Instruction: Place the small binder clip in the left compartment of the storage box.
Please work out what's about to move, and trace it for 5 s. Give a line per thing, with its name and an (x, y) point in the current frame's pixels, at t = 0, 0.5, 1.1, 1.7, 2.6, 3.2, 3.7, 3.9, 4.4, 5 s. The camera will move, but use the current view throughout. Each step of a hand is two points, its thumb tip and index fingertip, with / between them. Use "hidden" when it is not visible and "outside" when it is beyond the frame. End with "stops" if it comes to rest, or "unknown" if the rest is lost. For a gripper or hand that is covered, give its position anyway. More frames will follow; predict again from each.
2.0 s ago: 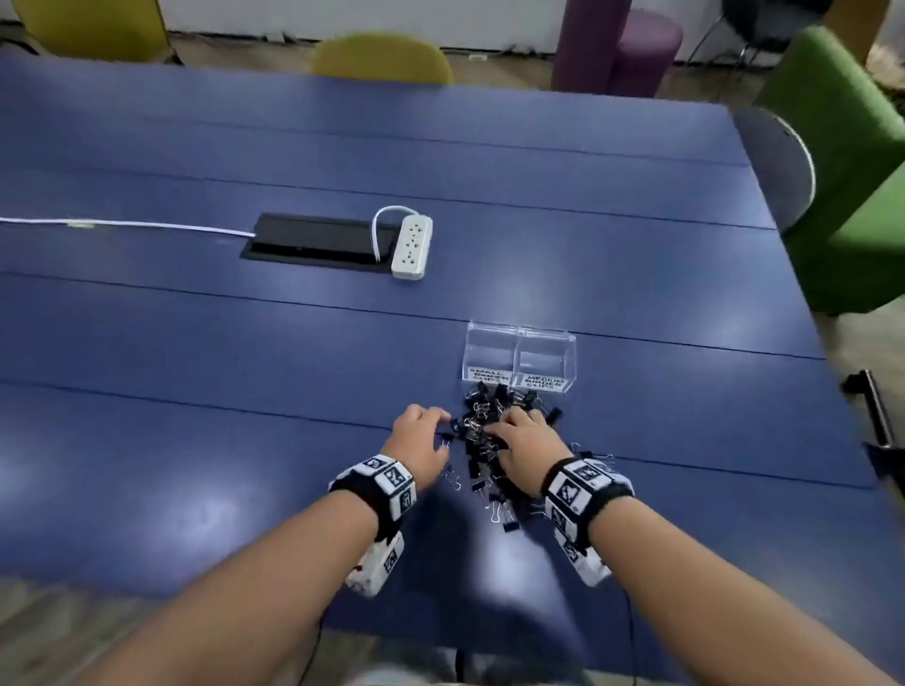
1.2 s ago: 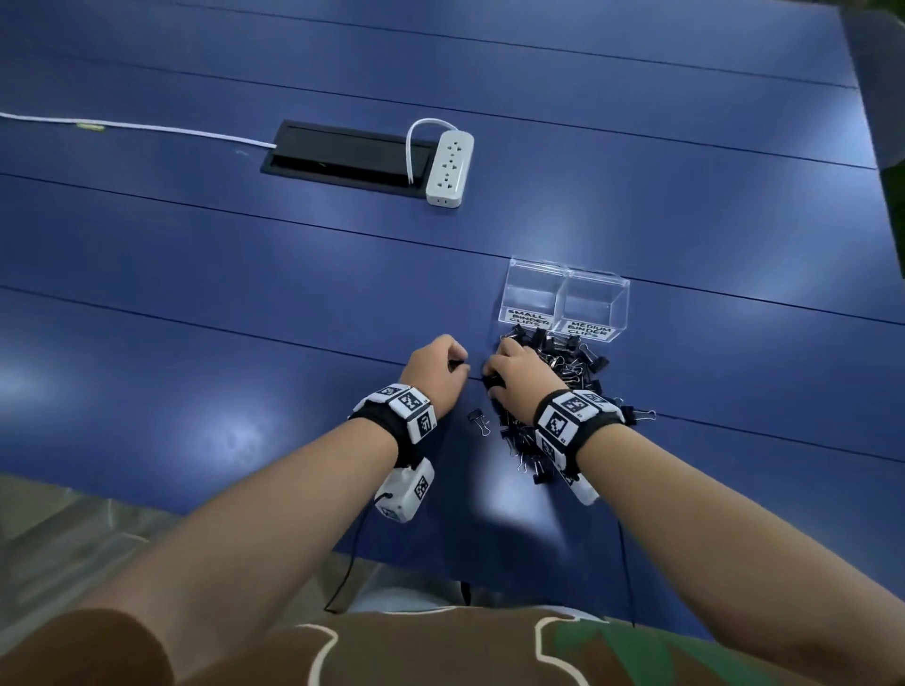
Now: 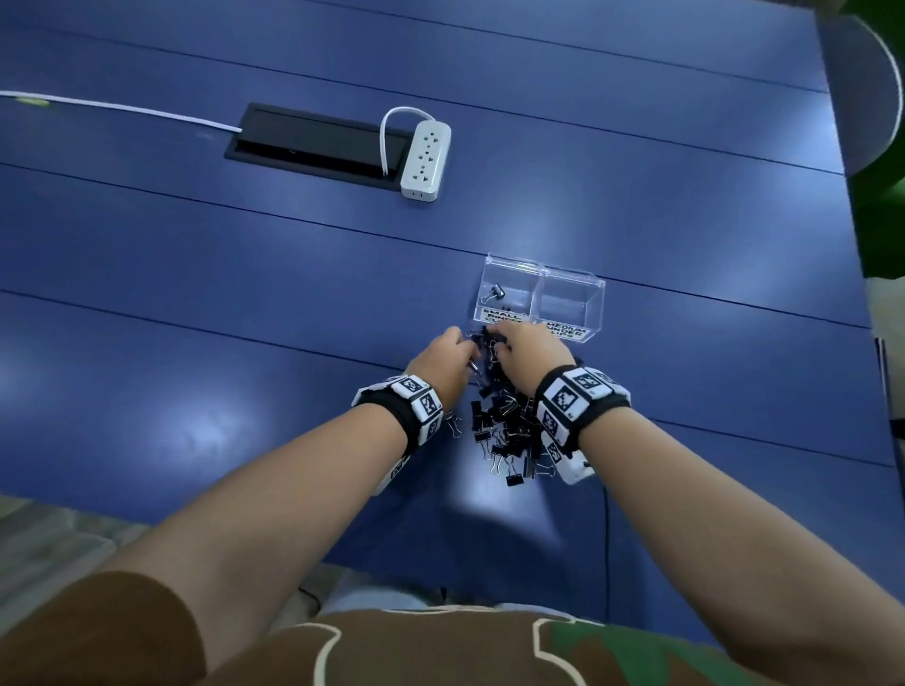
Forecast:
small black binder clip: hidden hidden hidden (459, 389) (438, 334) (503, 296) hidden hidden hidden hidden
small black binder clip: hidden hidden hidden hidden (474, 365) (538, 302) hidden hidden hidden hidden
left hand: (462, 366)/(472, 359) (445, 369)/(450, 367) (478, 392)/(469, 383) (465, 390)/(449, 386) (436, 335)/(436, 333) (493, 303)/(506, 287) (442, 434)/(458, 415) (445, 431)/(441, 420) (444, 405)/(453, 395) (477, 424)/(467, 411)
right hand: (506, 339)/(488, 329) (480, 351)/(491, 337) (501, 351)/(496, 343) (497, 383)/(495, 379) (472, 376)/(477, 362) (541, 305)/(530, 299) (473, 409)/(460, 407) (477, 416)/(469, 408) (558, 366)/(531, 367) (487, 415)/(489, 407)

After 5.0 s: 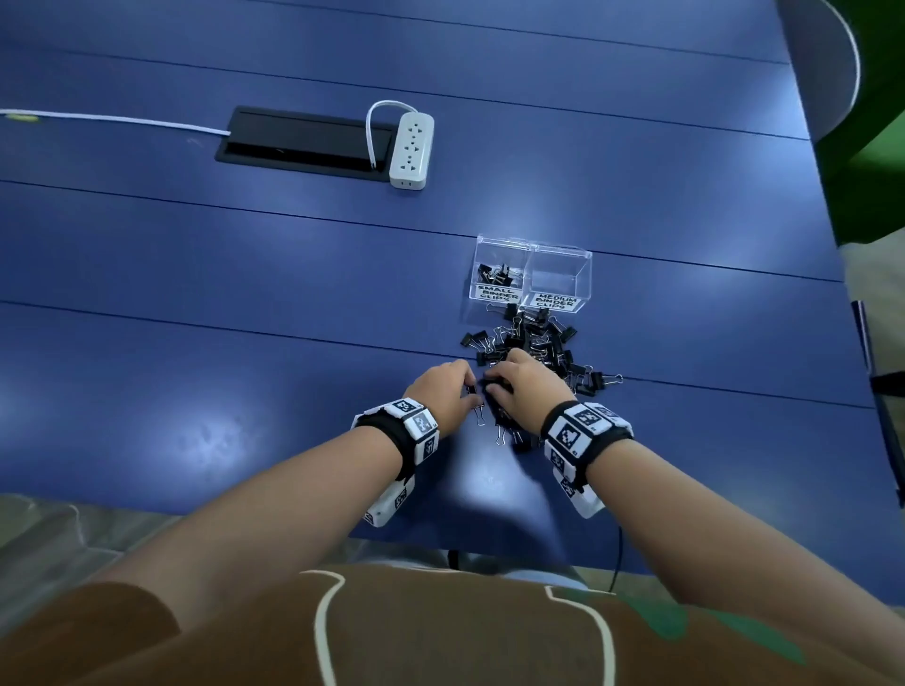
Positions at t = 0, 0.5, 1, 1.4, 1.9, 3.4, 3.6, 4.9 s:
small black binder clip: (491, 380) (513, 247) hidden hidden hidden hidden hidden hidden
small black binder clip: (472, 390) (447, 355) hidden hidden hidden hidden hidden hidden
small black binder clip: hidden hidden hidden hidden (467, 332) (458, 332) (444, 327) hidden
left hand: (481, 395)/(470, 384) (457, 354)/(449, 351) (499, 256)/(503, 260) (477, 315)/(488, 314) (462, 346)/(463, 331) (435, 355)/(438, 348) (435, 329)/(433, 331) (482, 372)/(475, 359)
right hand: (489, 385)/(491, 378) (519, 250)/(515, 254) (506, 351)/(501, 348) (512, 340)/(503, 341) (508, 333)/(506, 334) (493, 337)/(505, 329) (509, 295)/(517, 311) (505, 380)/(498, 376)

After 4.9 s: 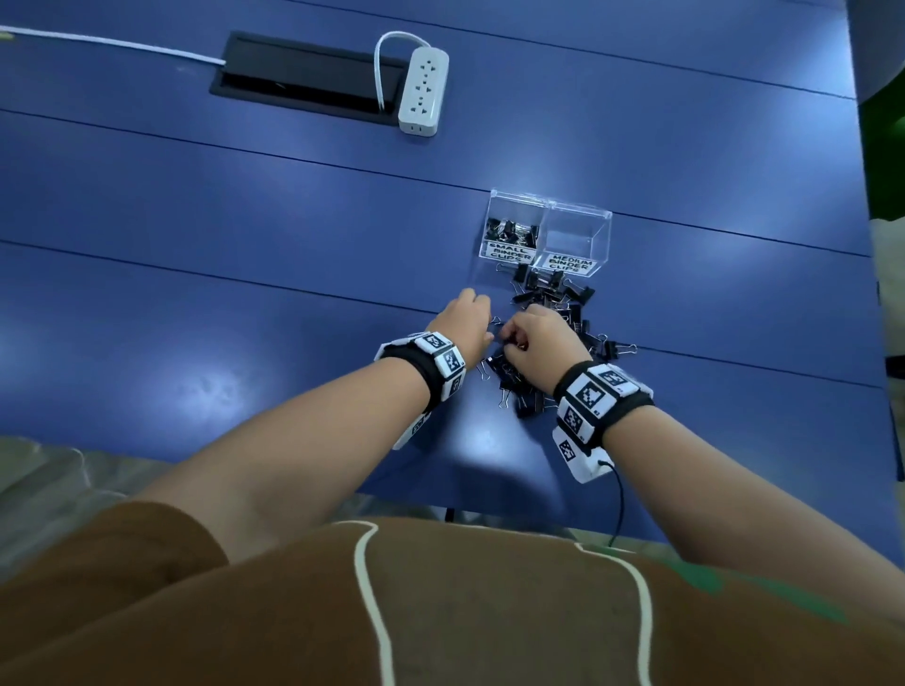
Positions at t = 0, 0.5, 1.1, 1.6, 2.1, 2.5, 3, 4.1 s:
small black binder clip: hidden (481, 363) (480, 332) hidden hidden hidden hidden hidden
small black binder clip: hidden hidden hidden hidden hidden hidden (576, 297) (571, 268)
left hand: (488, 334)/(482, 320) (466, 354)/(474, 339) (479, 333)/(465, 333) (523, 215)/(519, 207) (504, 325)/(513, 315) (495, 327)/(490, 315) (476, 333)/(482, 325) (518, 316)/(504, 305)
right hand: (512, 344)/(505, 339) (493, 341)/(499, 332) (547, 218)/(539, 220) (575, 315)/(555, 310) (561, 337)/(551, 333) (530, 319)/(526, 322) (578, 280)/(573, 288) (576, 260)/(562, 258)

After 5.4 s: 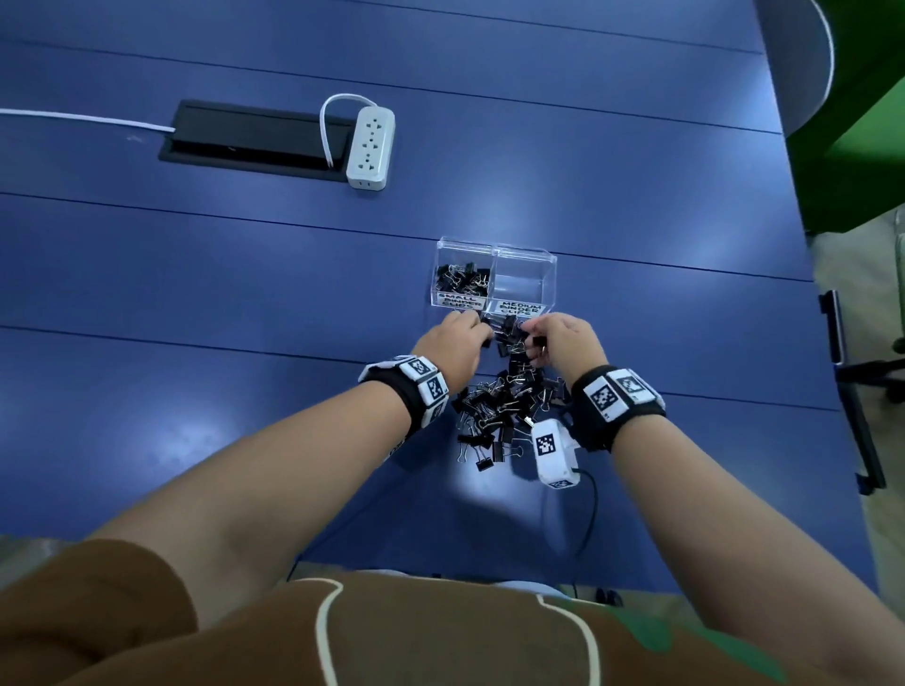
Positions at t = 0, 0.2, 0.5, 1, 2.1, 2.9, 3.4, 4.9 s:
small black binder clip: hidden hidden (506, 354) (501, 276) hidden hidden hidden hidden
left hand: (472, 346)/(486, 336) (461, 356)/(478, 341) (459, 358)/(469, 344) (448, 340)/(446, 337) (461, 385)/(462, 379) (467, 399)/(470, 394) (466, 406)/(475, 402) (450, 385)/(434, 373)
right hand: (543, 326)/(523, 330) (509, 350)/(505, 346) (506, 361)/(499, 346) (512, 271)/(491, 279) (516, 396)/(511, 380) (514, 351)/(510, 357) (530, 361)/(517, 365) (479, 377)/(479, 376)

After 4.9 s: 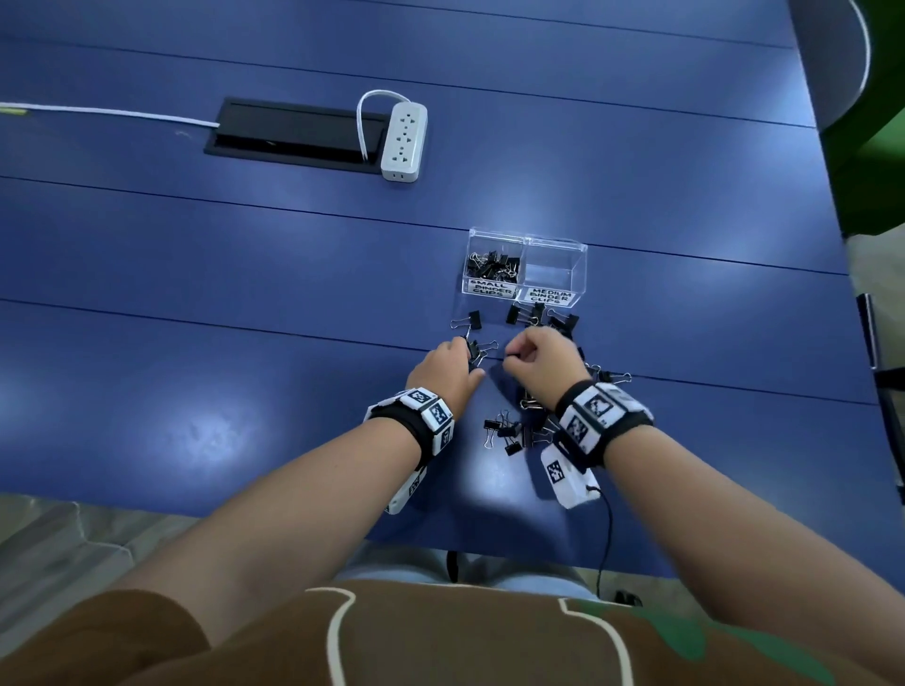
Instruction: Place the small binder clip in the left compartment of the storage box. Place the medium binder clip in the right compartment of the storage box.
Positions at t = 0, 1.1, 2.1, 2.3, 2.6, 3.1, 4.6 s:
left hand: (481, 369)/(464, 357) (491, 259)/(500, 251) (480, 409)/(478, 402) (478, 392)/(482, 384) (476, 393)/(492, 402) (501, 415)/(491, 402) (533, 394)/(530, 374)
right hand: (510, 360)/(510, 358) (543, 415)/(529, 414) (564, 382)/(547, 359) (567, 386)/(552, 381) (505, 440)/(525, 427) (548, 384)/(550, 403) (576, 399)/(575, 389)

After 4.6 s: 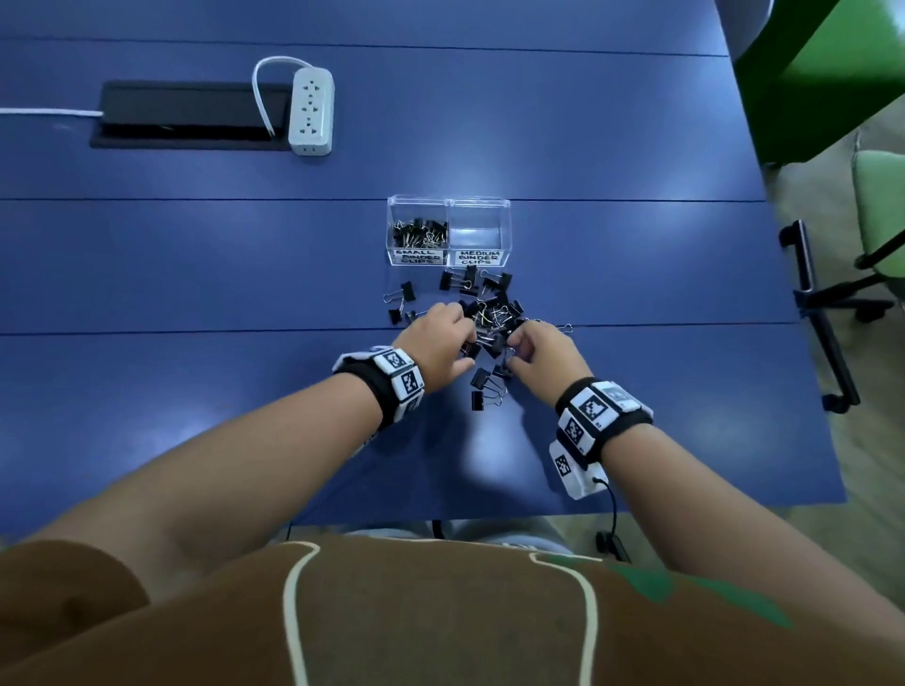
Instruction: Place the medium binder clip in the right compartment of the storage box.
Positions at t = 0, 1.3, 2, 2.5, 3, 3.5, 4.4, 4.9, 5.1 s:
left hand: (472, 358)/(468, 338) (473, 346)/(476, 336) (461, 336)/(460, 331) (487, 329)/(485, 323) (431, 325)/(441, 319) (401, 232)/(412, 225) (479, 334)/(490, 323) (449, 353)/(458, 338) (459, 361)/(458, 338)
right hand: (514, 357)/(512, 346) (509, 351)/(509, 343) (521, 328)/(519, 329) (519, 311)/(511, 299) (464, 251)/(466, 245) (495, 237)/(482, 236) (544, 344)/(532, 329) (503, 350)/(493, 341) (494, 357)/(486, 351)

